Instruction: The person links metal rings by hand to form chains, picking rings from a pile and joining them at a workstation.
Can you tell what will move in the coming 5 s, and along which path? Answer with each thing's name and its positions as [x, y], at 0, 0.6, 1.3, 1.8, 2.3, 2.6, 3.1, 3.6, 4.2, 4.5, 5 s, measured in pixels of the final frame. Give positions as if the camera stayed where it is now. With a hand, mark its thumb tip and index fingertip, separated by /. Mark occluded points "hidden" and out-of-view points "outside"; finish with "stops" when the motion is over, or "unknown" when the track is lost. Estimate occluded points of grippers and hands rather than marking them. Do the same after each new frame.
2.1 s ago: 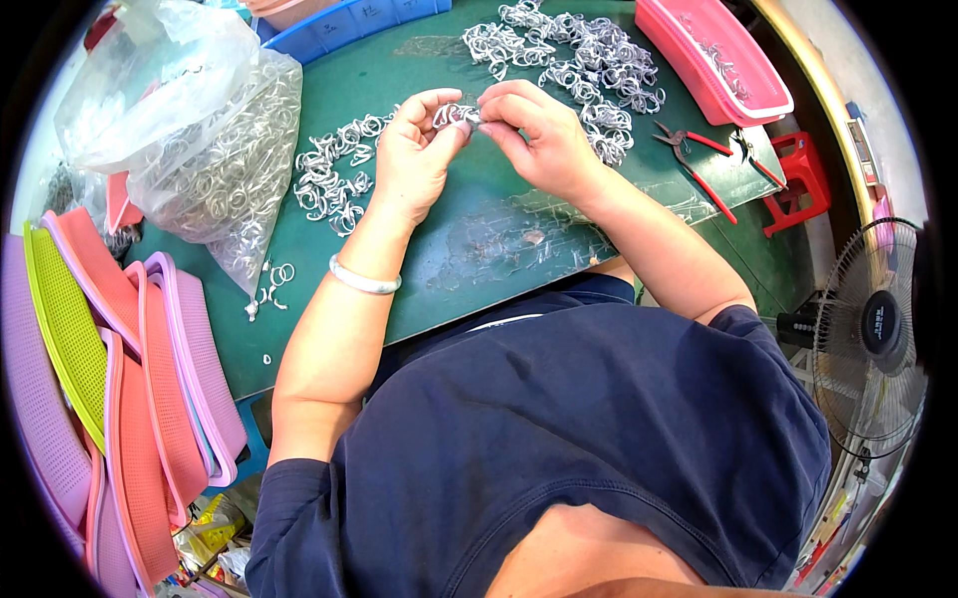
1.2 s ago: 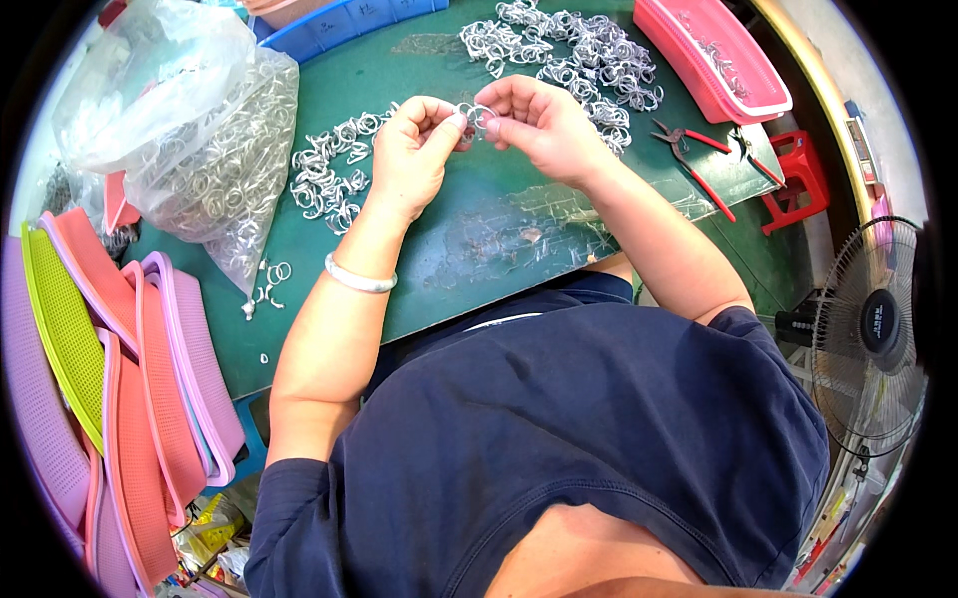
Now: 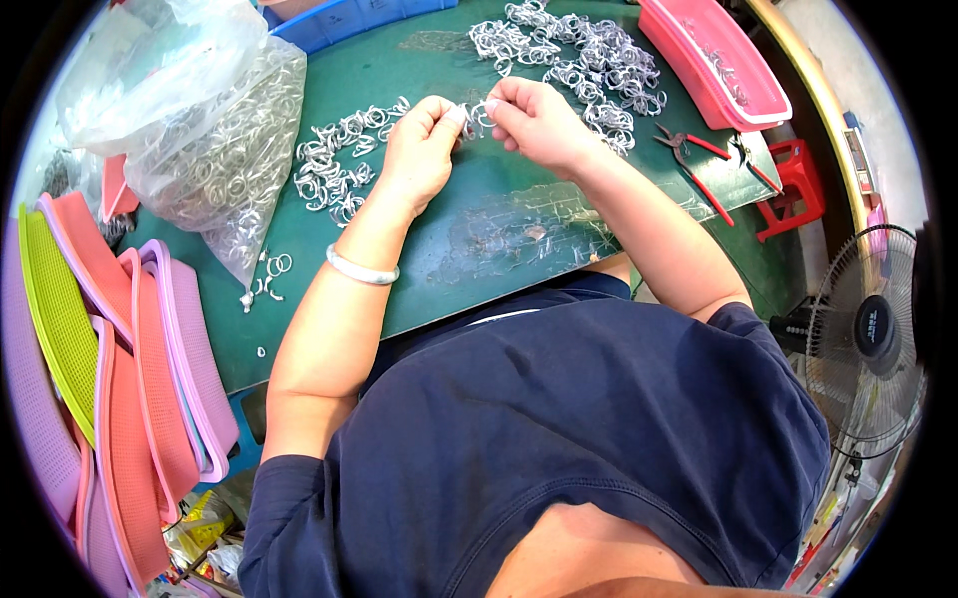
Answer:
left hand: [460, 113]/[466, 125] [475, 126]/[470, 105] [467, 121]/[466, 100] [463, 121]/[468, 112] [473, 122]/[474, 118] [471, 120]/[472, 115] [471, 119]/[470, 112] [471, 125]/[469, 116] [475, 129]/[474, 122] [478, 130]/[474, 123] [477, 126]/[481, 115]
right hand: [485, 105]/[485, 117] [491, 97]/[492, 109] [492, 102]/[487, 109] [498, 96]/[494, 103] [504, 90]/[498, 97] [504, 91]/[500, 99] [497, 99]/[490, 100] [501, 109]/[493, 112] [501, 103]/[497, 102] [499, 117]/[489, 105] [506, 132]/[509, 134]

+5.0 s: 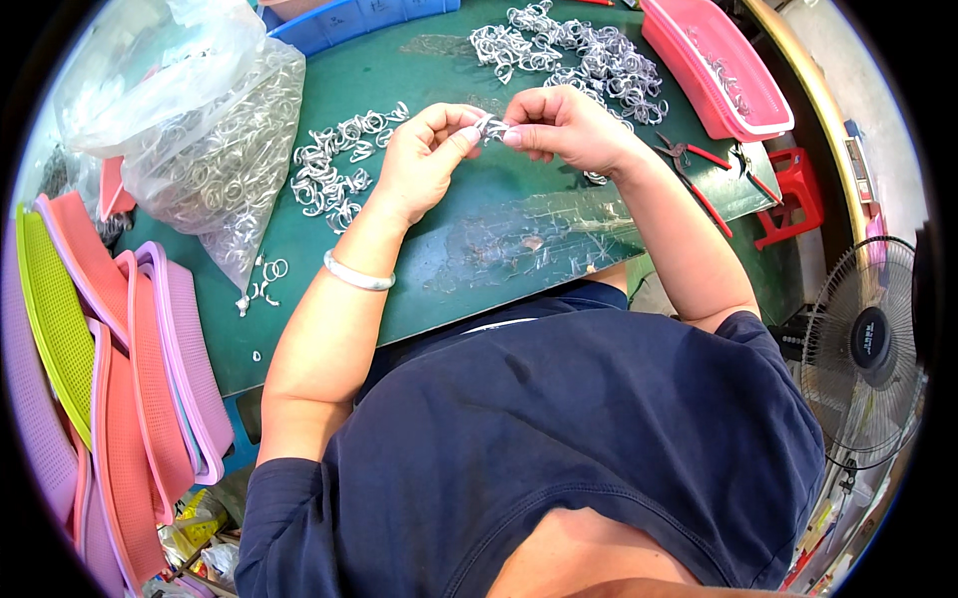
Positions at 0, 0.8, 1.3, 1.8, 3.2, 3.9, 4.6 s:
small cluster of linked silver rings: [493, 129] [478, 120] [476, 119] [474, 122] [484, 111] [492, 121] [491, 121]
left hand: [476, 133]/[481, 123] [463, 128]/[465, 130] [463, 119]/[466, 124] [460, 120]/[465, 129] [470, 130]/[470, 114] stops
right hand: [505, 141]/[508, 142] [495, 129]/[495, 125] [490, 128]/[492, 130] [493, 136]/[492, 124] [502, 115]/[495, 120] [515, 120]/[505, 129] [515, 111]/[508, 122]

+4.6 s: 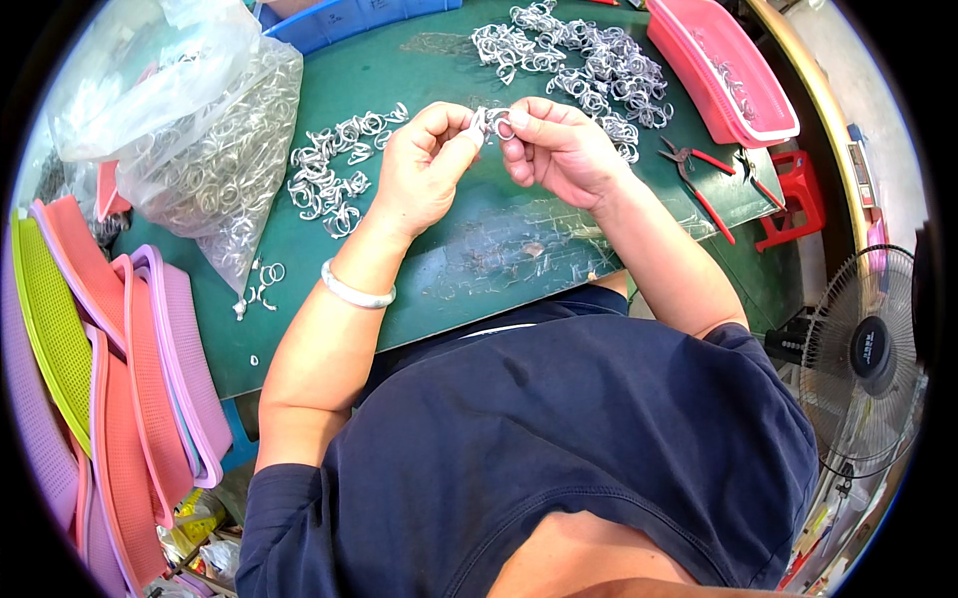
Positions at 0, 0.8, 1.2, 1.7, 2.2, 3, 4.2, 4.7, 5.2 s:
left hand: [474, 133]/[483, 132] [458, 130]/[477, 120] [456, 131]/[473, 120] [458, 129]/[475, 121] [454, 121]/[473, 116] [470, 142]/[469, 135] [477, 140]/[485, 132] [494, 146]/[483, 129] [484, 154]/[479, 118]
right hand: [517, 114]/[510, 125] [505, 128]/[491, 130] [509, 127]/[494, 130] [512, 128]/[497, 130] [520, 115]/[510, 123] [510, 127]/[501, 133] [527, 120]/[517, 107] [522, 130]/[513, 115] [532, 144]/[517, 126]

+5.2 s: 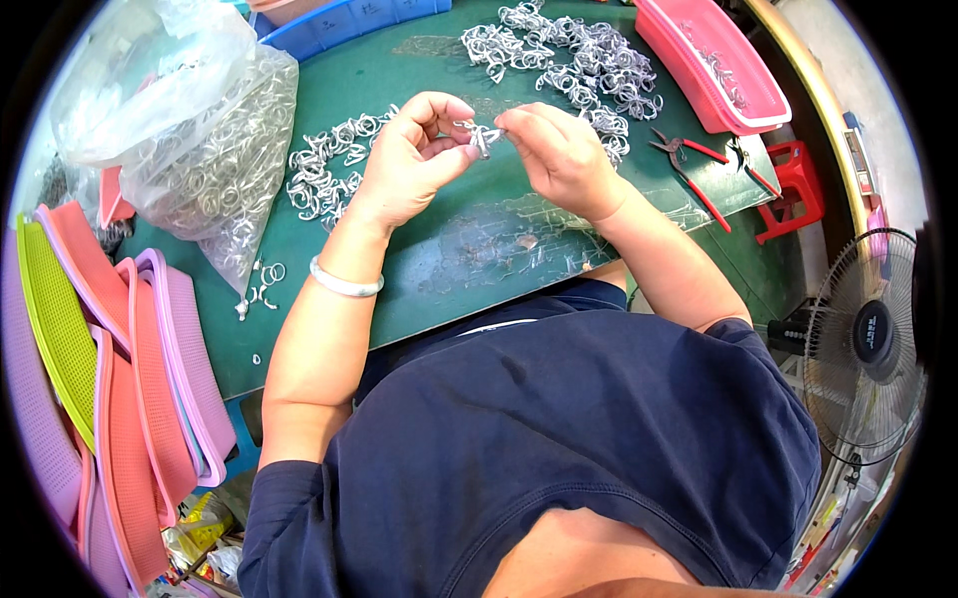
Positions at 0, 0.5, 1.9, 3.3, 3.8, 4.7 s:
small cluster of linked silver rings: [481, 136] [486, 137] [430, 99] [445, 121] [443, 110] [466, 113]
silver metal ring: hidden hidden [514, 117] [432, 74] outside hidden
left hand: [474, 149]/[469, 115] [480, 142]/[479, 129] [425, 106]/[428, 95] [446, 123]/[450, 112] [440, 115]/[441, 106] [443, 117]/[451, 106]
right hand: [522, 139]/[506, 121] [534, 142]/[516, 124] [523, 122]/[517, 132] [444, 84]/[435, 82] outside [480, 126]/[463, 98]

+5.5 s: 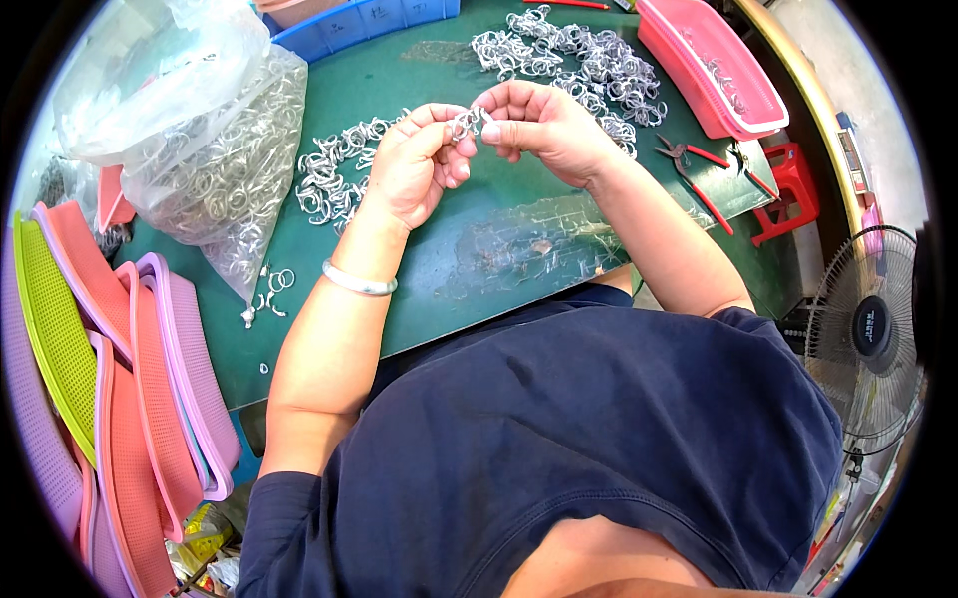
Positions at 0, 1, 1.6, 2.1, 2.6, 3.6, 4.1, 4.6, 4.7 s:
small cluster of linked silver rings: [469, 123] [450, 113] [450, 120] [449, 123] [447, 111] hidden hidden hidden hidden
silver metal ring: hidden [487, 120] [519, 109] [722, 35] hidden hidden hidden hidden hidden
bunch of loose silver rings: [503, 52] [503, 52] [503, 52] [503, 52] [503, 52] [498, 51] [464, 92] [479, 95] [480, 97]
left hand: [453, 121]/[467, 117] [439, 110]/[442, 102] [440, 116]/[446, 110] [448, 119]/[458, 106] [447, 125]/[466, 120] [458, 101]/[474, 114] unknown
right hand: [485, 132]/[476, 113] [498, 138]/[488, 113] [526, 130]/[523, 96] [719, 44]/[723, 31] [598, 80]/[589, 44] [503, 68]/[506, 25] [477, 121]/[455, 90] [518, 112]/[484, 81] [518, 113]/[483, 77]

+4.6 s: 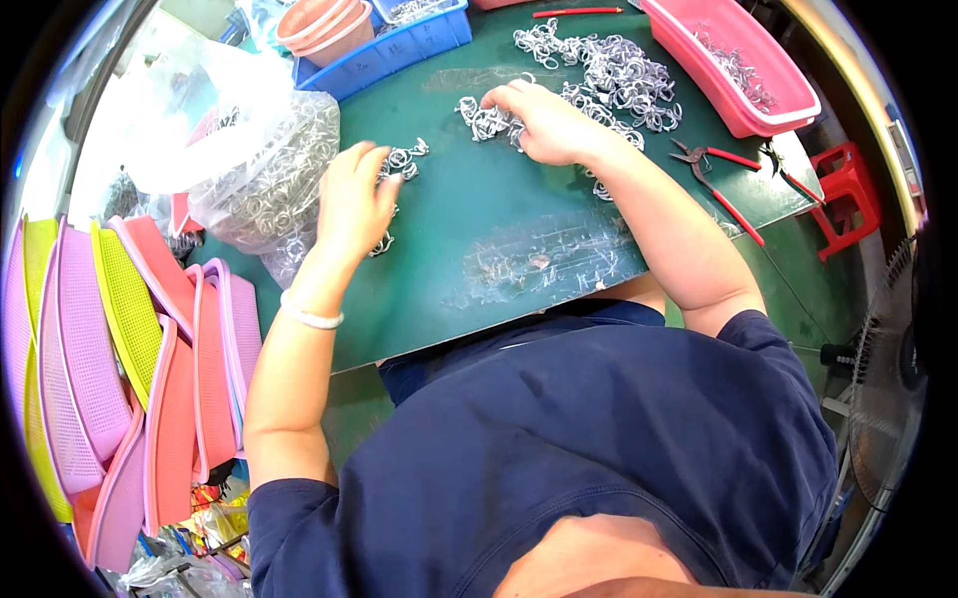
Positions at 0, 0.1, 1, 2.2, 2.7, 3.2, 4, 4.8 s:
bunch of loose silver rings: [486, 120] [486, 121] [482, 121] [504, 79] [509, 72] [509, 76] [475, 123] [473, 120]
silver metal ring: hidden hidden [454, 126] [211, 406] [210, 376] hidden hidden hidden
left hand: [396, 181]/[388, 151] [436, 175]/[429, 140] [454, 129]/[457, 133] [214, 410]/[217, 407] [208, 383]/[216, 385] [270, 408]/[279, 411] [435, 207]/[424, 190] [469, 196]/[463, 181]
right hand: [526, 131]/[489, 105] [524, 132]/[485, 103] [521, 147]/[492, 100] [519, 92]/[507, 69] [525, 86]/[513, 63] [526, 92]/[517, 69] [495, 132]/[480, 112] [503, 157]/[481, 147]

